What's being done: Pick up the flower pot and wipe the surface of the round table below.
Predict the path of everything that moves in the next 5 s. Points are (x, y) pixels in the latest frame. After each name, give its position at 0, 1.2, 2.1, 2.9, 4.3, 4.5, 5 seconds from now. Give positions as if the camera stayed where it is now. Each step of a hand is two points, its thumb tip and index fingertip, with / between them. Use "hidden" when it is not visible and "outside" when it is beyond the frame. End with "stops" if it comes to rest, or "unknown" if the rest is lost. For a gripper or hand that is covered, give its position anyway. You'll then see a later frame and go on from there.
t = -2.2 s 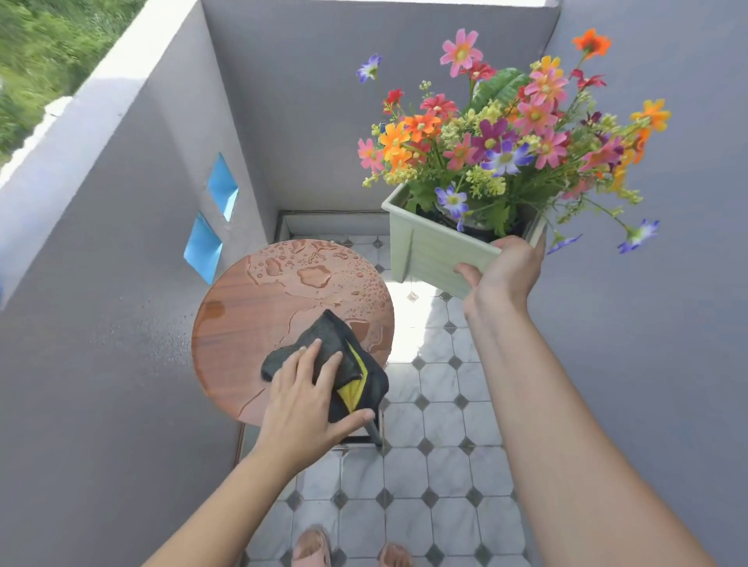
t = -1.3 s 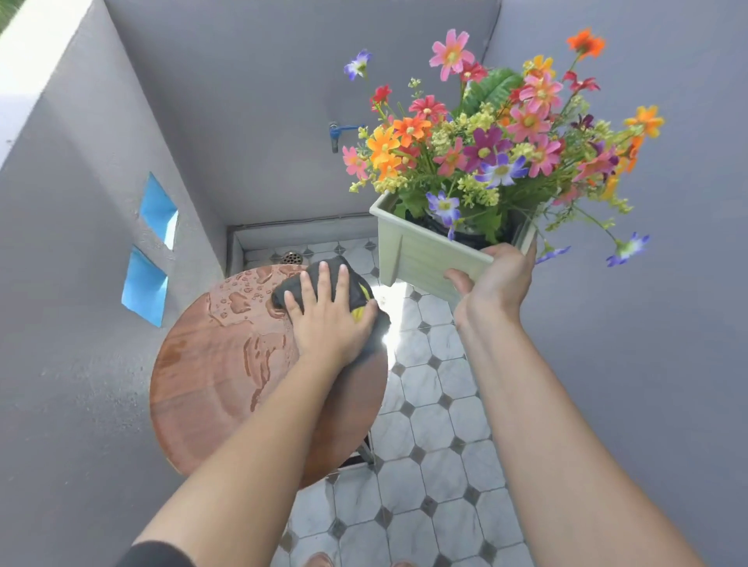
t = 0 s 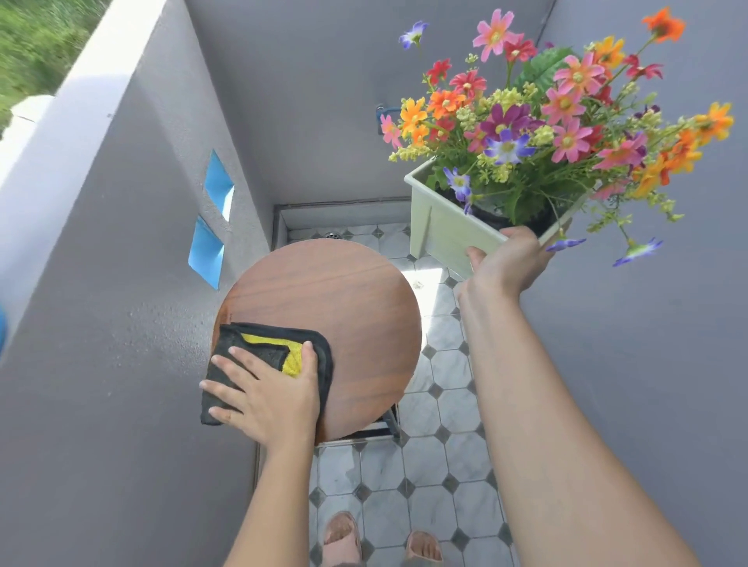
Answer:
pale green flower pot with colorful flowers: (508, 187) (528, 176) (524, 191) (537, 196) (545, 190) (552, 186) (537, 174)
dark gray and yellow rag: (267, 368) (329, 348) (377, 344) (265, 329) (354, 246) (411, 303) (239, 304)
left hand: (308, 347)/(237, 357) (339, 321)/(309, 309) (326, 297)/(324, 282) (307, 320)/(287, 291) (378, 244)/(379, 224) (424, 323)/(433, 309) (265, 295)/(268, 277)
right hand: (500, 240)/(534, 237) (523, 230)/(561, 222) (523, 239)/(562, 232) (536, 242)/(558, 231) (551, 229)/(572, 220) (556, 230)/(578, 213) (543, 218)/(568, 205)

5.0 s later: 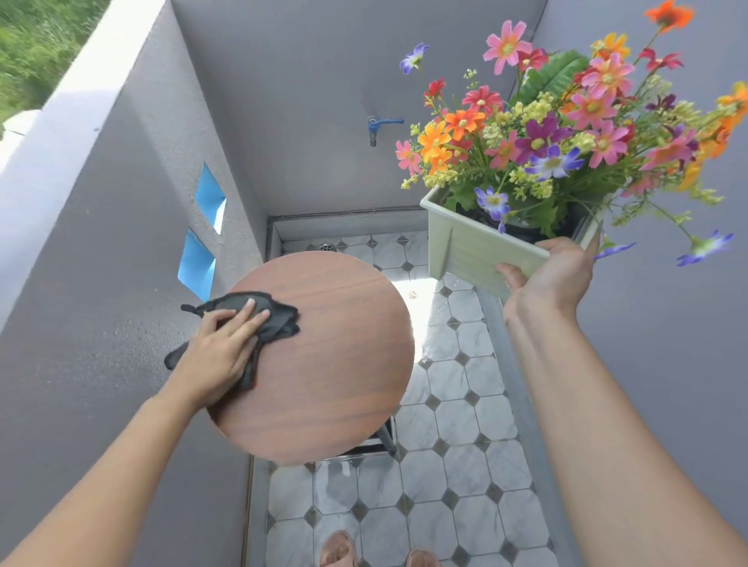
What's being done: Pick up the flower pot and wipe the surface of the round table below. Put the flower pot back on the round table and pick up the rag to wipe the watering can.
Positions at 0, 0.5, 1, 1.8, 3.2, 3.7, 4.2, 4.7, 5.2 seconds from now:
pale green flower pot with colorful flowers: (528, 203) (512, 200) (513, 198) (504, 208) (255, 314) (277, 336) (283, 351) (285, 360) (292, 348)
dark gray and yellow rag: (237, 331) (386, 353) (236, 296) (243, 309) (167, 442) (197, 441) (204, 448) (206, 451) (173, 494)
left hand: (264, 322)/(266, 303) (395, 375)/(415, 356) (269, 295)/(269, 277) (267, 313)/(266, 295) (179, 394)/(167, 354) (210, 391)/(198, 370) (210, 408)/(200, 380) (214, 414)/(205, 383) (169, 461)/(150, 438)
right hand: (535, 248)/(560, 232) (523, 249)/(541, 233) (525, 250)/(541, 236) (518, 260)/(540, 238) (314, 339)/(319, 310) (322, 345)/(321, 323) (295, 405)/(336, 323) (293, 418)/(332, 337) (310, 469)/(343, 423)

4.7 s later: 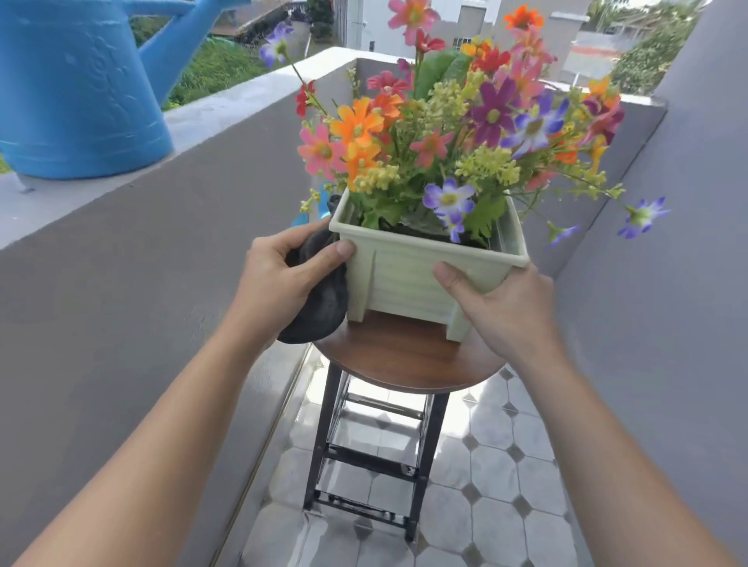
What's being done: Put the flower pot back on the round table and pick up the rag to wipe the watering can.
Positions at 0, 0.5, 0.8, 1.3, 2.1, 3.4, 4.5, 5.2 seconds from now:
pale green flower pot with colorful flowers: (435, 213) (451, 199) stops
dark gray and yellow rag: (316, 290) (270, 315) (208, 346) outside outside outside hidden outside
blue watering can: (72, 93) (72, 93) (72, 93) (72, 93) (72, 93) (97, 105) outside (667, 318)
left hand: (348, 242)/(347, 216) (285, 275)/(281, 242) (222, 312)/(212, 277) unknown
right hand: (435, 260)/(468, 236) (411, 360)/(460, 325) (299, 359)/(300, 344) outside outside outside unknown

